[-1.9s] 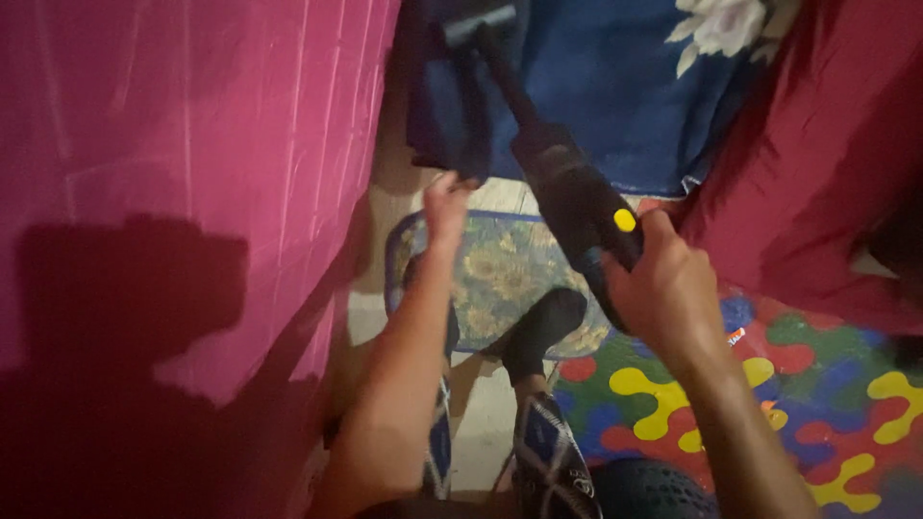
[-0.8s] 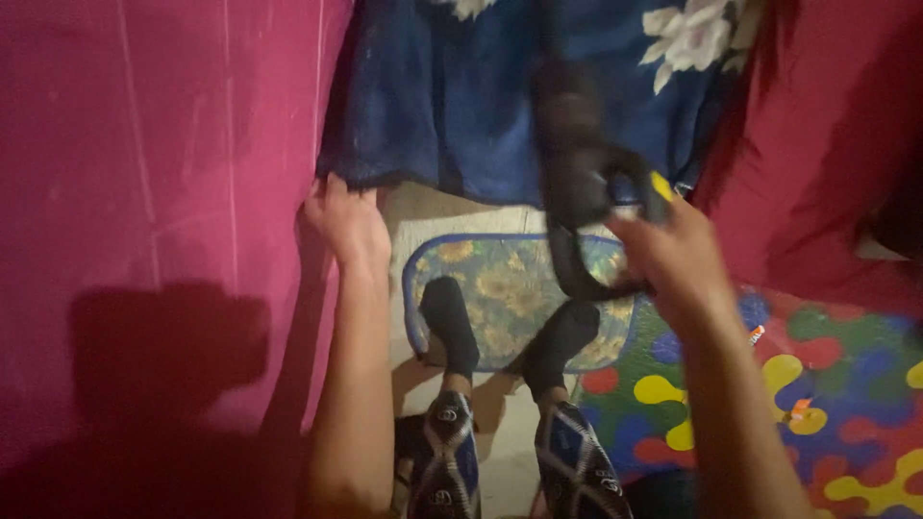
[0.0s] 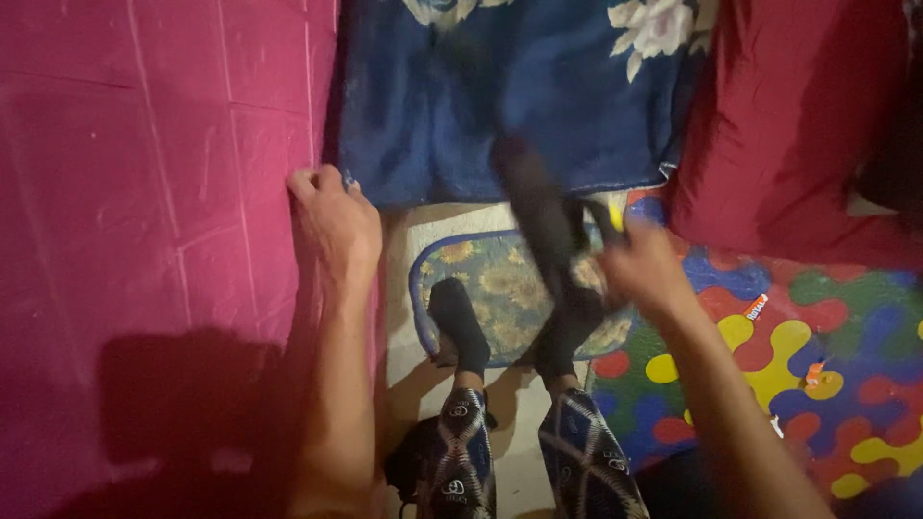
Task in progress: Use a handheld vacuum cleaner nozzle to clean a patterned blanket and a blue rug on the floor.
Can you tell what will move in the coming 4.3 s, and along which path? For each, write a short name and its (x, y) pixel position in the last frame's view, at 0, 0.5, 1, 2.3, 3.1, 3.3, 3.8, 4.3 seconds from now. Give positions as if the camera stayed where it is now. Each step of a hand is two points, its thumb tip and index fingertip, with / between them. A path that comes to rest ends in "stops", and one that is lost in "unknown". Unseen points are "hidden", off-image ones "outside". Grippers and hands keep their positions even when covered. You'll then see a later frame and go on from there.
black handheld vacuum cleaner: (539, 209) (556, 297) (457, 223) (555, 234) (567, 270) (533, 231) (520, 218) (526, 250)
blue floral patterned blanket: (526, 84) (500, 97) (504, 99) (511, 114) (506, 116) (505, 125) stops
left hand: (354, 180)/(338, 180) (331, 192)/(317, 189) (329, 193)/(331, 182) (357, 192)/(349, 190) (360, 196)/(350, 190) (362, 201)/(359, 201) (364, 196)/(361, 198) (355, 170)/(353, 159)
right hand: (602, 252)/(604, 249) (590, 341)/(608, 330) (508, 257)/(513, 255) (598, 290)/(606, 270) (565, 310)/(593, 315) (544, 274)/(571, 272) (529, 257)/(559, 253) (564, 298)/(589, 293)

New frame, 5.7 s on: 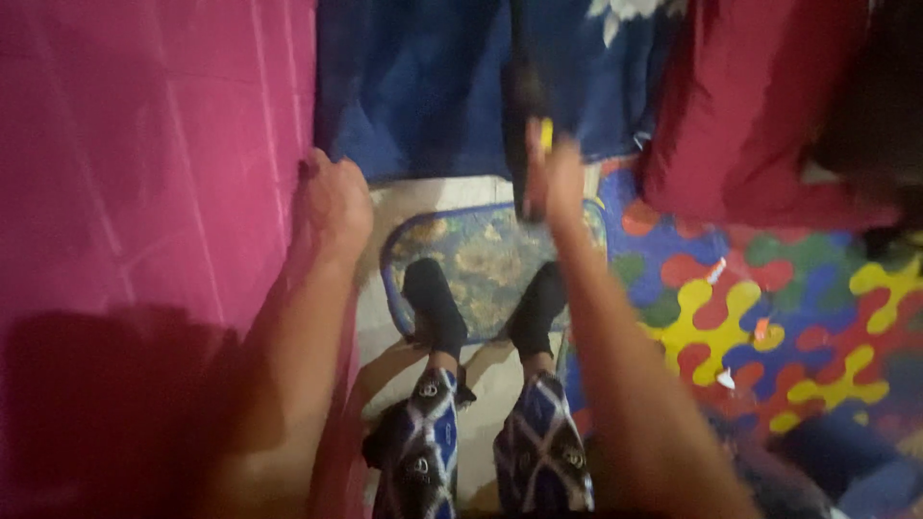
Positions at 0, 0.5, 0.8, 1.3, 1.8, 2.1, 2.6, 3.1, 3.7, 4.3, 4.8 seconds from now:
black handheld vacuum cleaner: (525, 115) (606, 106) (575, 220) (625, 131) (635, 127) (594, 232) outside (669, 12) outside outside outside
blue floral patterned blanket: (469, 72) (478, 71) (481, 69) (478, 77) (471, 75) (486, 41) (485, 50) (472, 42) stops
left hand: (347, 181)/(345, 183) (350, 187)/(344, 179) (355, 165)/(347, 167) (369, 174)/(361, 176) (374, 167)/(351, 169) (384, 148)/(361, 154) (428, 154)/(410, 170) (460, 107)/(430, 122) (490, 60)/(471, 71) (501, 31)/(484, 38) outside/(645, 24)
right hand: (535, 137)/(541, 173) (625, 124)/(637, 154) (581, 245)/(597, 251) (639, 156)/(626, 191) (656, 140)/(646, 170) (603, 253)/(600, 287) outside/(654, 47) (681, 51)/(681, 87) outside/(696, 27) outside/(686, 13) outside/(682, 40)

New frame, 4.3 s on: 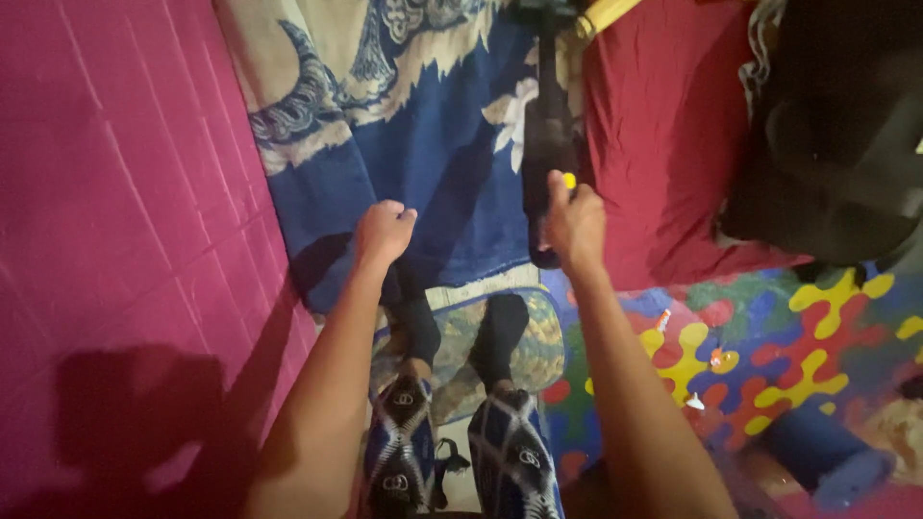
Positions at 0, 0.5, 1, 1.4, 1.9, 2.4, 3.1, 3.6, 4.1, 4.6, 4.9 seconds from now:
black handheld vacuum cleaner: (551, 144) (542, 162) (559, 255) (555, 306) (570, 351) (578, 371) (570, 373) (535, 145) (562, 86) (550, 290) (582, 163)
blue floral patterned blanket: (408, 133) (408, 133) (408, 133) (408, 133) (408, 133) (408, 133) (408, 133) (408, 133) (408, 133) (423, 145) (416, 141)
left hand: (412, 210)/(401, 212) (549, 195)/(531, 206) (595, 283)/(570, 266) (572, 320)/(562, 311) (565, 354)/(558, 345) (559, 364)/(550, 372) (574, 382)/(565, 374) (514, 161)/(520, 140) (401, 205)/(394, 196) (348, 202)/(341, 201) (310, 240)/(297, 232)
right hand: (555, 171)/(561, 202) (555, 202)/(561, 229) (575, 321)/(593, 306) (571, 356)/(576, 345) (578, 405)/(589, 398) (578, 427)/(594, 405) (583, 428)/(597, 408) (538, 193)/(568, 187) (580, 115)/(606, 151) (577, 337)/(591, 351) (610, 179)/(632, 203)

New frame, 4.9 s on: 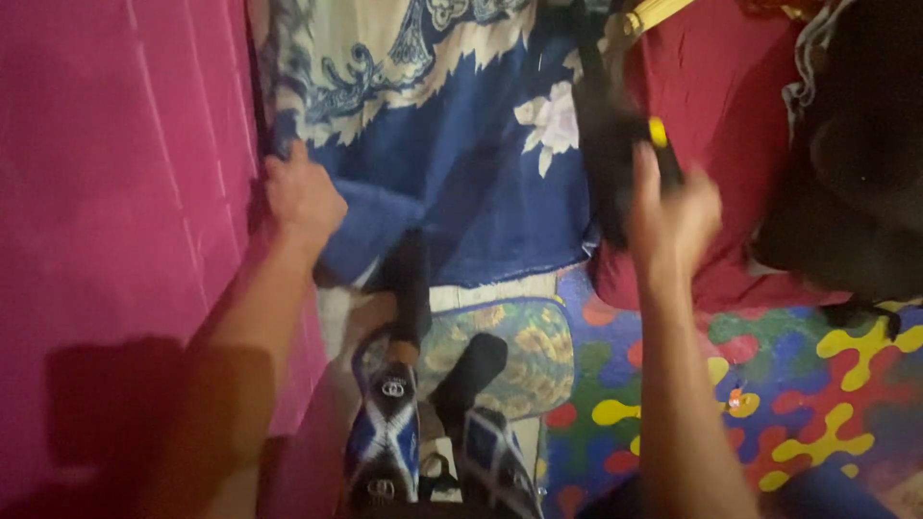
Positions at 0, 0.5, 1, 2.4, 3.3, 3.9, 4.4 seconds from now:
black handheld vacuum cleaner: (616, 130) (626, 204) (568, 372) (488, 253) (511, 218) (469, 228) (458, 240)
blue floral patterned blanket: (440, 130) (421, 126) (437, 149) (423, 149) (439, 165) (432, 171) (510, 150)
left hand: (321, 199)/(309, 191) (203, 178)/(210, 158) (266, 186)/(237, 227) (279, 243)/(252, 253) (334, 301)/(300, 293) (353, 311)/(295, 303) (423, 289)/(427, 277)
right hand: (646, 146)/(666, 179) (673, 220)/(661, 258) (592, 410)/(614, 425) (502, 297)/(520, 305) (529, 236)/(563, 237) (534, 254)/(511, 277) (474, 290)/(474, 286)

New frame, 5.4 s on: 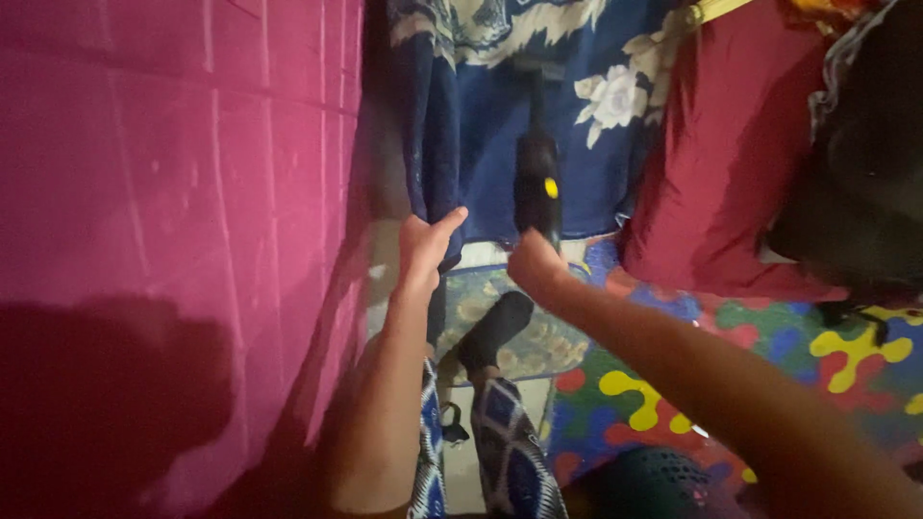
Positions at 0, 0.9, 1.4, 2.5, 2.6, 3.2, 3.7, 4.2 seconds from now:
black handheld vacuum cleaner: (538, 176) (549, 146) (540, 206) (665, 164) (677, 167) (561, 125) (548, 222) (587, 270)
blue floral patterned blanket: (508, 108) (515, 113) (499, 94) (519, 103) (522, 98) (518, 107) (533, 147) (533, 147)
left hand: (464, 210)/(444, 198) (508, 202)/(520, 207) (405, 211)/(384, 210) (585, 241)/(579, 194) (611, 233)/(602, 193) (551, 229)/(543, 211) (507, 253)/(501, 244) (620, 312)/(593, 307)
right hand: (540, 270)/(537, 266) (535, 200)/(580, 176) (535, 259)/(552, 263) (682, 250)/(692, 247) (699, 251)/(711, 246) (572, 178)/(586, 164) (544, 267)/(557, 267) (608, 222)/(604, 225)

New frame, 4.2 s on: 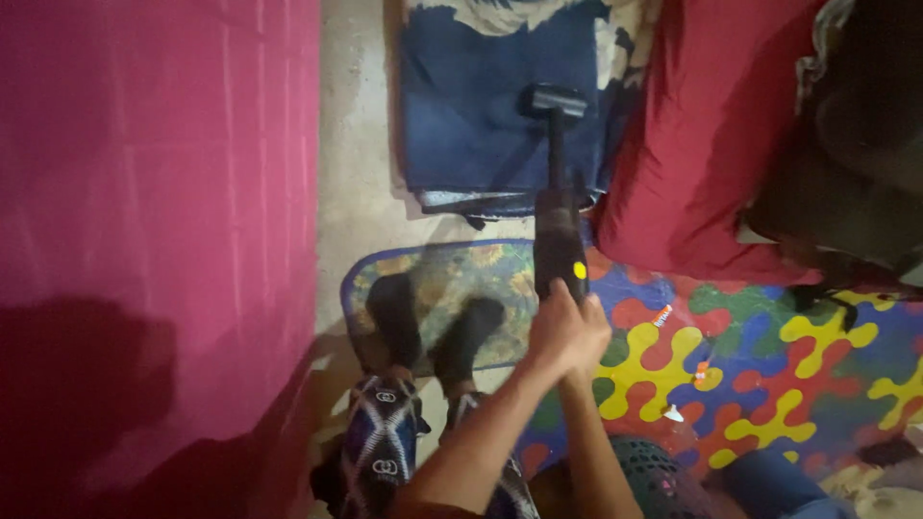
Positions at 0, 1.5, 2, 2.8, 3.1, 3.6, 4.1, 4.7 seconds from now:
black handheld vacuum cleaner: (558, 242) (379, 106) (412, 251) (415, 232) (460, 292) (537, 374) (587, 368) (612, 361)
left hand: (595, 289)/(565, 285) (394, 284)/(396, 278) (403, 312)/(416, 301) (392, 302)/(399, 293) (403, 307)/(410, 297) (478, 331)/(478, 330) (547, 344)/(536, 342) (550, 338)/(540, 335)
right hand: (584, 185)/(579, 189) (389, 168)/(406, 150) (430, 308)/(445, 286) (428, 286)/(443, 265) (494, 358)/(502, 327) (564, 438)/(574, 413) (607, 421)/(616, 403) (623, 416)/(632, 408)

